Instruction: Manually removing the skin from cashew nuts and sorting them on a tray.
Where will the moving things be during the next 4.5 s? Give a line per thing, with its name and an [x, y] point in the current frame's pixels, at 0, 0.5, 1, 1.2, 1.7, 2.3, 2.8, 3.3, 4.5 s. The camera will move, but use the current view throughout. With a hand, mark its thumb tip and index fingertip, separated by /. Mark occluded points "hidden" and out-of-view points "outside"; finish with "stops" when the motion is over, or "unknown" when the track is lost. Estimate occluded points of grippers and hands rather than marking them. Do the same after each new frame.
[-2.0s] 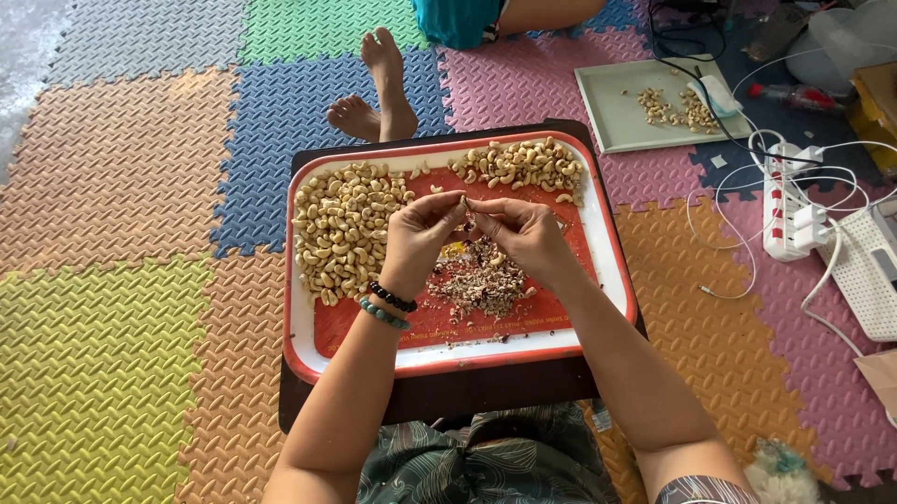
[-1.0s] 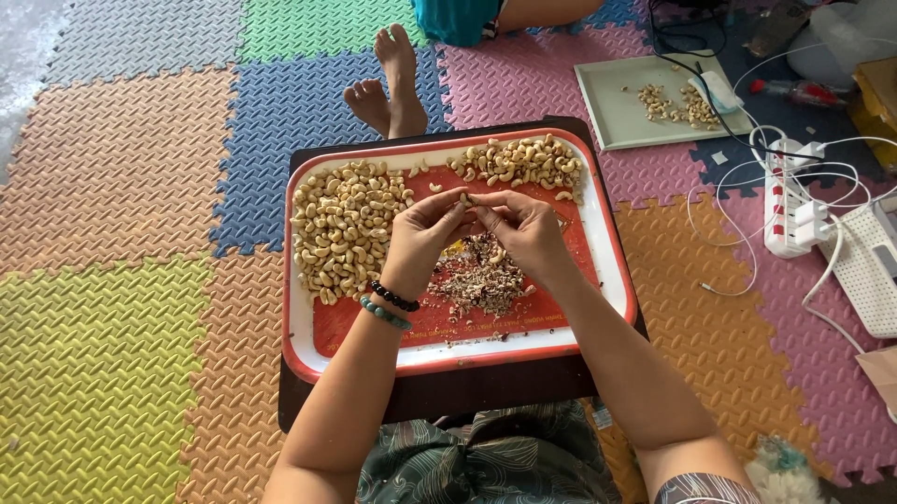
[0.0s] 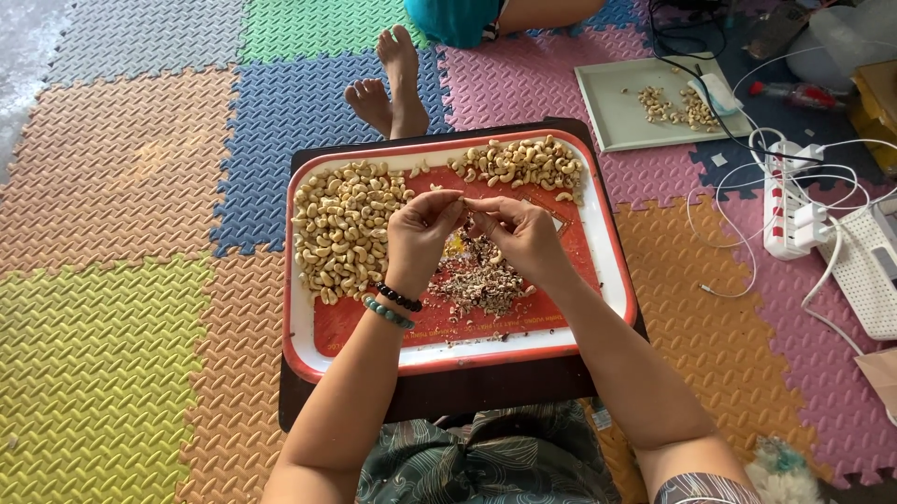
small black-handled paring knife: [506, 224] [510, 218] [529, 208] [592, 177] [564, 190] [513, 229] [512, 231] [524, 202] [505, 217]
cashew nut: hidden hidden hidden hidden hidden hidden hidden [448, 182] [464, 196]
left hand: [456, 204]/[456, 195] [457, 202]/[459, 193] [457, 205]/[463, 199] [455, 204]/[460, 197] [448, 207]/[451, 193] [449, 196]/[455, 191] [383, 170]/[386, 157] [443, 197]/[443, 173] [452, 198]/[460, 190]
right hand: [474, 216]/[467, 204] [482, 206]/[471, 186] [507, 197]/[493, 180] [580, 178]/[588, 142] [554, 198]/[554, 157] [497, 248]/[483, 188] [492, 257]/[477, 210] [498, 191]/[487, 166] [477, 205]/[466, 192]

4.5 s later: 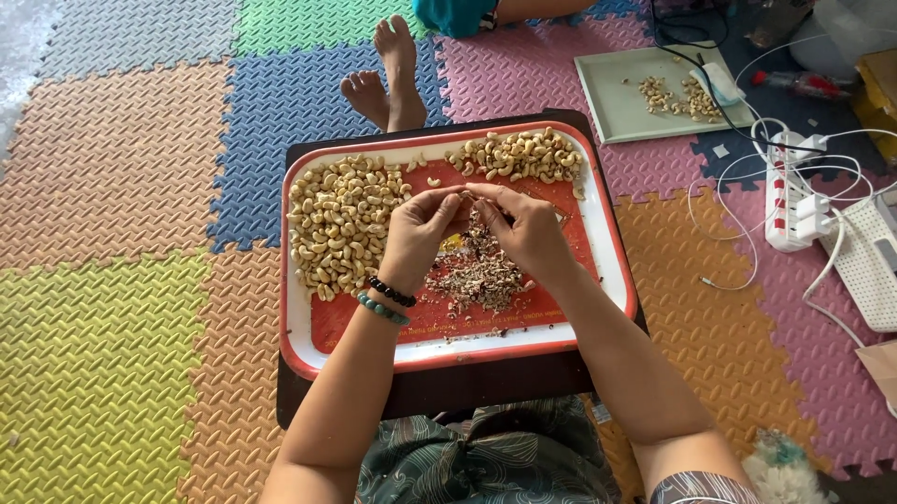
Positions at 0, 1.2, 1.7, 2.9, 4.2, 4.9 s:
right hand: [476, 203]/[466, 189] [466, 218]/[458, 211] [467, 208]/[459, 202] [469, 209]/[466, 177] [466, 204]/[461, 185] [481, 200]/[474, 176]

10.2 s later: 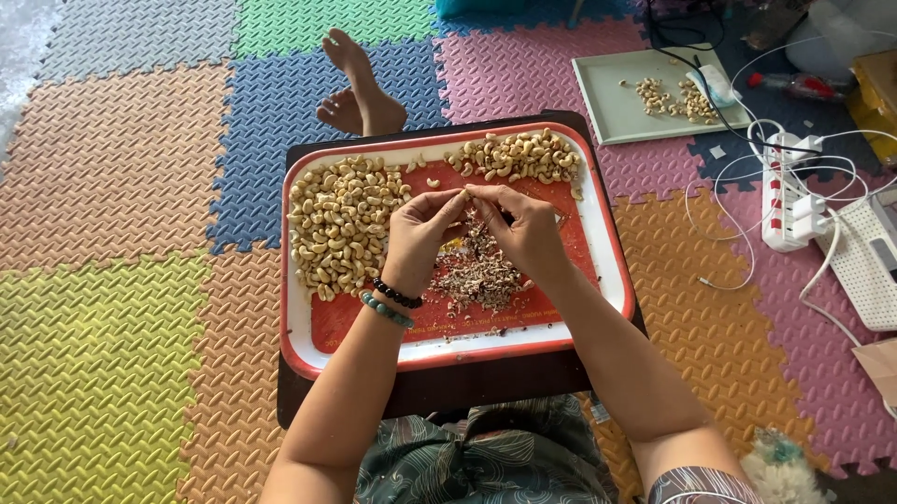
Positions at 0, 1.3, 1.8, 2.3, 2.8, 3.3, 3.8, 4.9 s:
small black-handled paring knife: [505, 214] [614, 219] [516, 204] [521, 196] [506, 213] stops
left hand: [461, 198]/[460, 192] [456, 203]/[455, 189] [484, 218]/[487, 204] [450, 194]/[452, 185] [458, 196]/[458, 188] [460, 199]/[458, 185] stops
right hand: [471, 197]/[465, 188] [576, 195]/[579, 157] [490, 219]/[494, 159] [497, 188]/[501, 154] [474, 205]/[468, 188] [477, 211]/[472, 200] [476, 201]/[470, 192] [477, 203]/[473, 179]

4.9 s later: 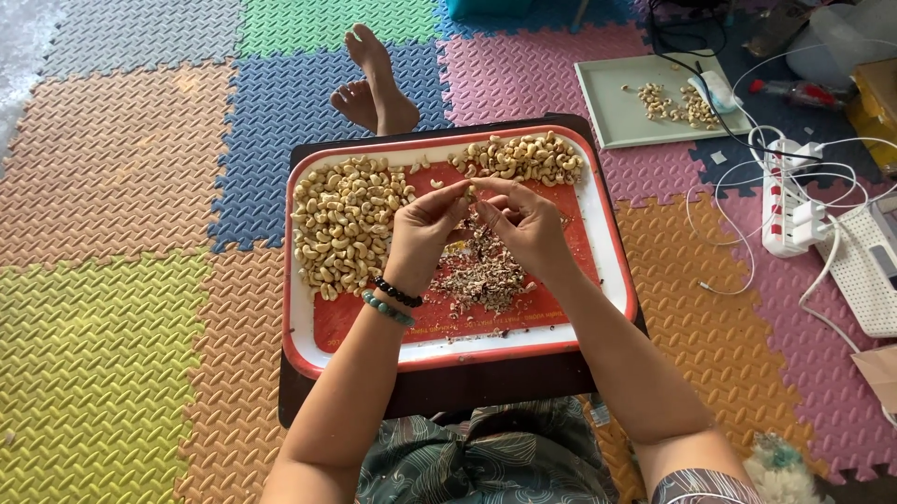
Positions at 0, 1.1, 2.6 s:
small black-handled paring knife: [509, 213] [507, 216] [567, 172]
left hand: [464, 202]/[462, 184] [463, 205]/[460, 190] [464, 216]/[475, 211]
right hand: [477, 204]/[473, 179] [472, 204]/[470, 186] [546, 175]/[553, 138]

